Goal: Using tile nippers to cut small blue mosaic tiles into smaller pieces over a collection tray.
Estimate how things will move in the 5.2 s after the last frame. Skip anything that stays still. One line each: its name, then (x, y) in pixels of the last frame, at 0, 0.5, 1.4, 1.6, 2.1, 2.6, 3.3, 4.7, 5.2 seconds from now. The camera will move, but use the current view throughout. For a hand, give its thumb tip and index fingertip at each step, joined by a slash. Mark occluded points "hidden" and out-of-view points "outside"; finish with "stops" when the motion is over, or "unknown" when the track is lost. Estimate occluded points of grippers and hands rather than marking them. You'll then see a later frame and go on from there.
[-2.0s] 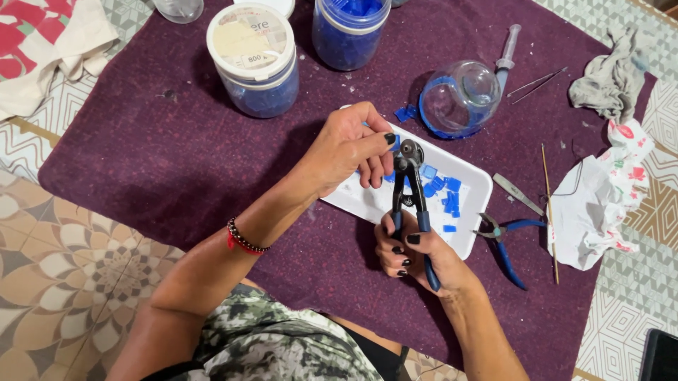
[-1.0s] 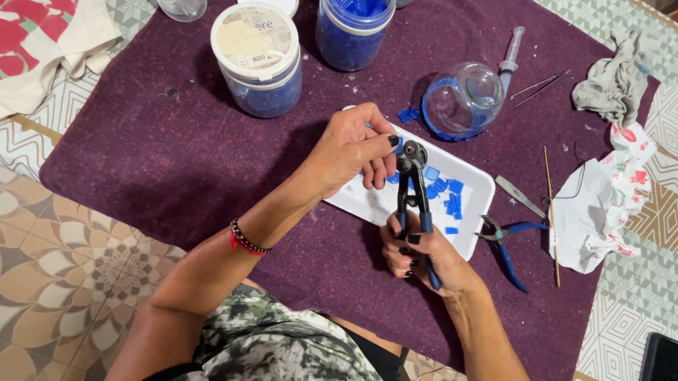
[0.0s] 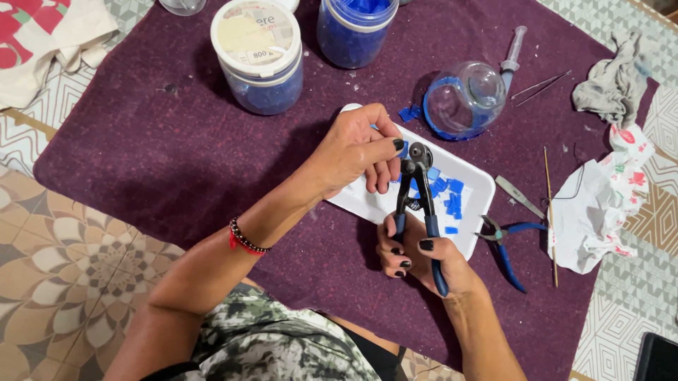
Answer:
black tile nippers with blue handles: (417, 200) (415, 199) (420, 196) (420, 198) (418, 197) (416, 198) (416, 196) (438, 189) (436, 190)
left hand: (400, 149)/(402, 142) (398, 148)/(398, 139) (398, 146)/(408, 134) (397, 150)/(406, 135) (397, 147)/(403, 134) (398, 148)/(404, 135) (395, 152)/(404, 137) (398, 134)/(407, 127) (395, 145)/(405, 113)
right hand: (421, 250)/(387, 230) (412, 243)/(392, 231) (421, 241)/(392, 223) (421, 246)/(389, 226) (417, 246)/(391, 229) (417, 249)/(391, 231) (416, 243)/(395, 231) (439, 234)/(407, 218) (438, 236)/(408, 219)

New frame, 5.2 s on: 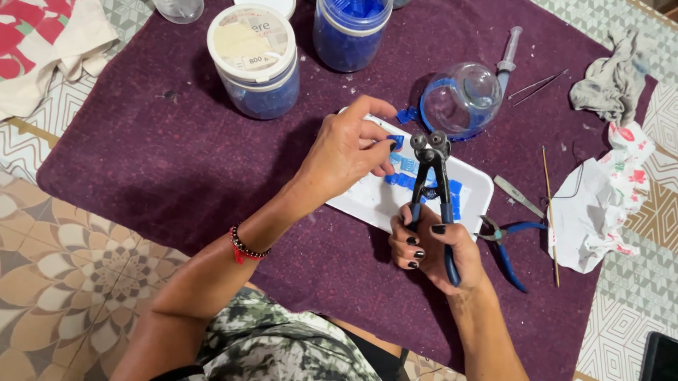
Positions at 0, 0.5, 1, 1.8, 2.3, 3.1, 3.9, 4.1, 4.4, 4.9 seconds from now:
black tile nippers with blue handles: (432, 189) (527, 156) (516, 168) (503, 177) (496, 177) (485, 179) (449, 186) (449, 186) (447, 188) (440, 191)
small blue mosaic tile: (395, 143) (399, 184) (399, 189) (395, 199) (405, 188) (405, 198) stops
small blue mosaic tile: hidden hidden hidden hidden hidden hidden (358, 170) (358, 170) (359, 171) (390, 148)
left hand: (390, 146)/(399, 114) (392, 177)/(400, 177) (400, 173)/(402, 172) (394, 204)/(391, 195) (400, 188)/(399, 185) (393, 170)/(399, 165) (348, 159)/(355, 166) (353, 162)/(359, 170) (350, 172)/(357, 172) (386, 148)/(400, 134)
right hand: (435, 235)/(406, 219) (491, 207)/(481, 183) (483, 217)/(477, 196) (478, 225)/(470, 208) (474, 227)/(465, 208) (470, 227)/(456, 211) (448, 238)/(425, 217) (446, 238)/(423, 218) (443, 241)/(421, 219) (437, 242)/(415, 221)

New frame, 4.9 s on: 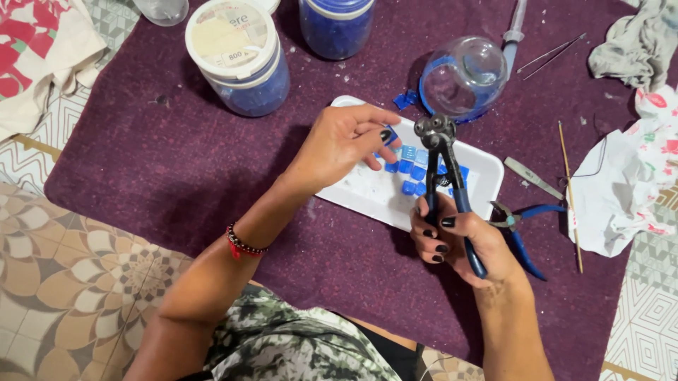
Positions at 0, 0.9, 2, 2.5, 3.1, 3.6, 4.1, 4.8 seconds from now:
black tile nippers with blue handles: (444, 178) (518, 172) (419, 188) (417, 189) (414, 187) stops
left hand: (385, 136)/(399, 121) (395, 127)/(399, 98) (389, 135)/(397, 129) (389, 136)/(395, 130) (386, 136)/(393, 131) stops
right hand: (443, 231)/(420, 210) (525, 233)/(489, 214) (421, 243)/(396, 223) (418, 241)/(396, 224) (413, 237)/(397, 223) (409, 233)/(401, 222) (417, 235)/(392, 221) (410, 231)/(401, 224)

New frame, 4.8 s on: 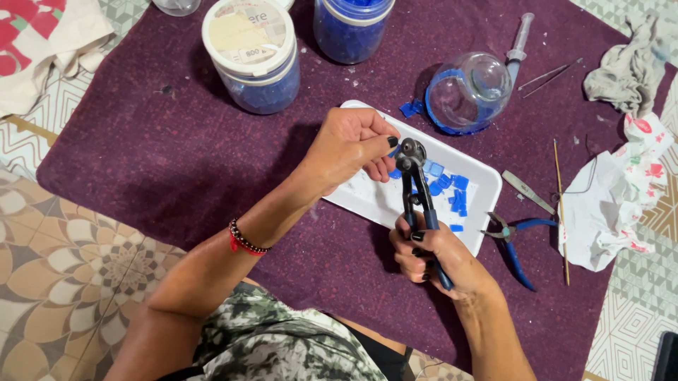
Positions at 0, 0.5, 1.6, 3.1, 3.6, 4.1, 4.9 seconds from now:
black tile nippers with blue handles: (416, 196) (417, 199) (418, 201) (435, 191) (427, 194) (422, 197) (419, 195)
small blue mosaic tile: (395, 148) (397, 152) (398, 153) (397, 133) (401, 144) stops
left hand: (392, 144)/(398, 137) (394, 148)/(402, 141) (392, 148)/(403, 141) (390, 134)/(408, 120) (401, 150)/(403, 136) stops
right hand: (413, 239)/(403, 231) (423, 254)/(394, 232) (428, 257)/(391, 233) (439, 237)/(411, 223) (429, 244)/(403, 225) (422, 252)/(395, 229) (412, 244)/(400, 232)

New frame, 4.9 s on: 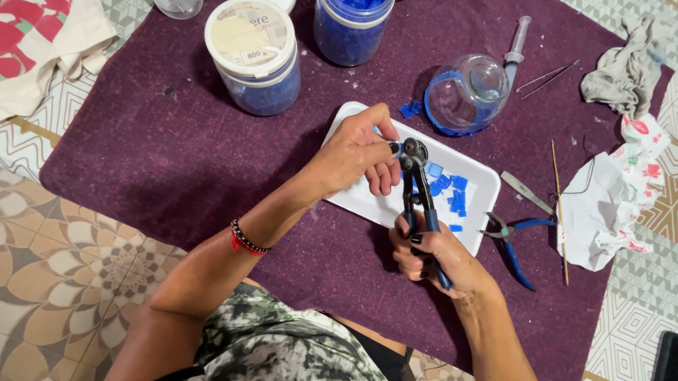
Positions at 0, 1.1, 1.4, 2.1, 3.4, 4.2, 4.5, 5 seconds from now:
right hand: (411, 243)/(399, 231) (414, 246)/(393, 230) (411, 241)/(393, 227) (408, 243)/(394, 230) (409, 250)/(390, 233) (424, 255)/(394, 232) (421, 263)/(387, 235) (415, 256)/(393, 236)

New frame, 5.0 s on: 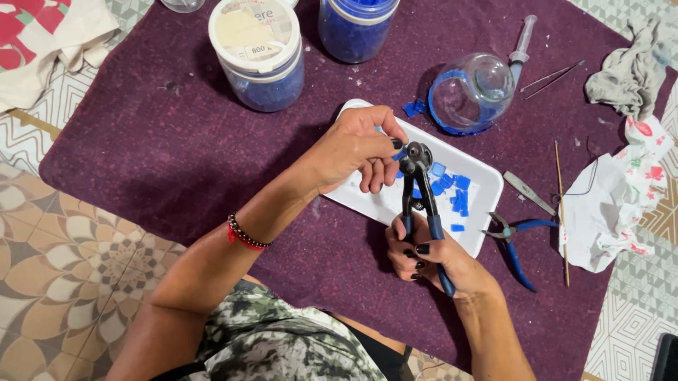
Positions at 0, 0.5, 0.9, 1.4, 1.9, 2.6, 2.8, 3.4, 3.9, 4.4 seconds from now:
black tile nippers with blue handles: (420, 201) (430, 193) (439, 188) (422, 199) stops
left hand: (398, 151)/(406, 142) (407, 143)/(418, 129) (401, 146)/(409, 131) (395, 153)/(407, 135) stops
right hand: (418, 255)/(395, 235) (436, 244)/(404, 223) (446, 237)/(412, 215) (430, 257)/(394, 230) (428, 261)/(394, 232) (427, 254)/(395, 232) (427, 261)/(391, 234) (421, 248)/(403, 235) (427, 260)/(389, 232) (420, 252)/(391, 232)

